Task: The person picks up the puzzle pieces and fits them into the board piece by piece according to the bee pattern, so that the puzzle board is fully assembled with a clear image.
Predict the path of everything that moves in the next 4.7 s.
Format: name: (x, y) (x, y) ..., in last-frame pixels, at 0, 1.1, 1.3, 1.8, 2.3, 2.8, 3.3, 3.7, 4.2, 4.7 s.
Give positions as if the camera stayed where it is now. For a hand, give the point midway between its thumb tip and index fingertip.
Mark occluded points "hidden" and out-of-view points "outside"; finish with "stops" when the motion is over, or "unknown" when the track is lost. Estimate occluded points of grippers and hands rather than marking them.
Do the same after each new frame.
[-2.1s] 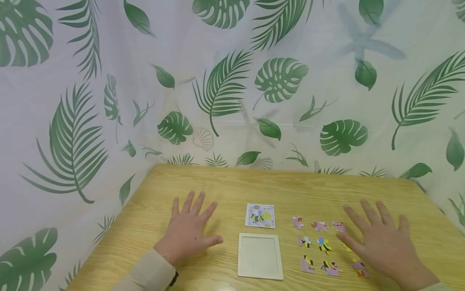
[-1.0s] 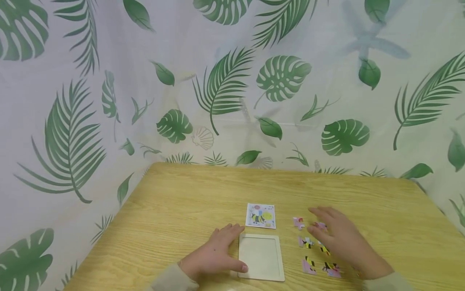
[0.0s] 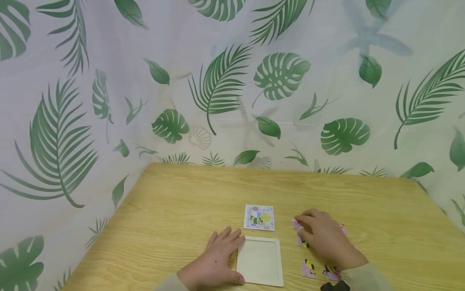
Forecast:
pink corner puzzle piece with red patch: (297, 224) (298, 225) (298, 226) (284, 234) (262, 240) (251, 244) (248, 246) stops
right hand: (297, 217) (297, 218) (298, 217) (285, 222) (266, 227) (257, 230) stops

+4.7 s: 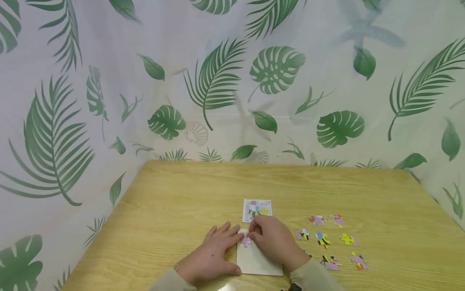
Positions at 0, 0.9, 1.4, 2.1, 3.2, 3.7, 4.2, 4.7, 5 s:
pink edge puzzle piece with red tab: (318, 220) (318, 220) (317, 220) (316, 220) (316, 220) (304, 222) (285, 229) (268, 235) (262, 237)
right hand: (256, 227) (274, 217) (306, 210) (315, 212) (317, 214) (307, 211) (289, 217) (274, 222) (269, 224)

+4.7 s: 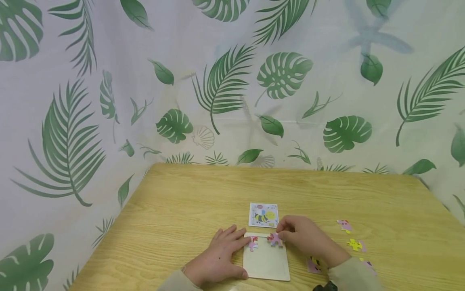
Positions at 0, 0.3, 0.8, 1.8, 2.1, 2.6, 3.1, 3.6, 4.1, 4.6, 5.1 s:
pink edge puzzle piece with red tab: (275, 239) (268, 241) (263, 242) stops
right hand: (281, 226) (275, 228) (271, 229) (270, 230) (273, 227) (271, 229) (273, 232) (274, 231) (273, 230) (276, 232) (307, 223)

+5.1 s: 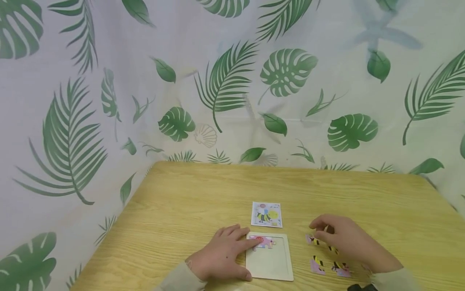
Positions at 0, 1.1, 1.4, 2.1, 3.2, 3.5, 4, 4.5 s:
pink corner puzzle piece with yellow tab: (349, 225) (349, 225) (348, 223) (349, 223) (351, 220) (336, 222) (316, 229) (289, 239)
right hand: (311, 223) (342, 214) (341, 215) (341, 217) (343, 209) (332, 211) (313, 217) (290, 226)

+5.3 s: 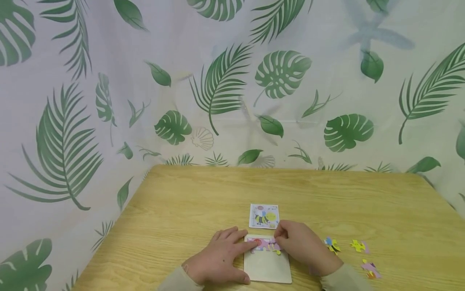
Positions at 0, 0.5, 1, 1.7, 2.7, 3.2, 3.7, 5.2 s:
left hand: (261, 249) (265, 251) (273, 255) (269, 252) (255, 244) stops
right hand: (279, 233) (279, 233) (278, 232) (281, 230) (285, 226) (306, 220) (307, 229) (309, 232)

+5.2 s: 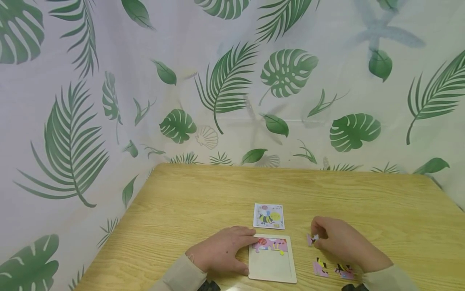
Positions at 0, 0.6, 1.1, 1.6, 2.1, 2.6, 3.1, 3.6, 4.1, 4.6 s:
puzzle piece with bee tail stripes and white wing: (314, 239) (292, 244) (274, 251) (262, 254) stops
right hand: (314, 232) (295, 231) (278, 238) (269, 240) stops

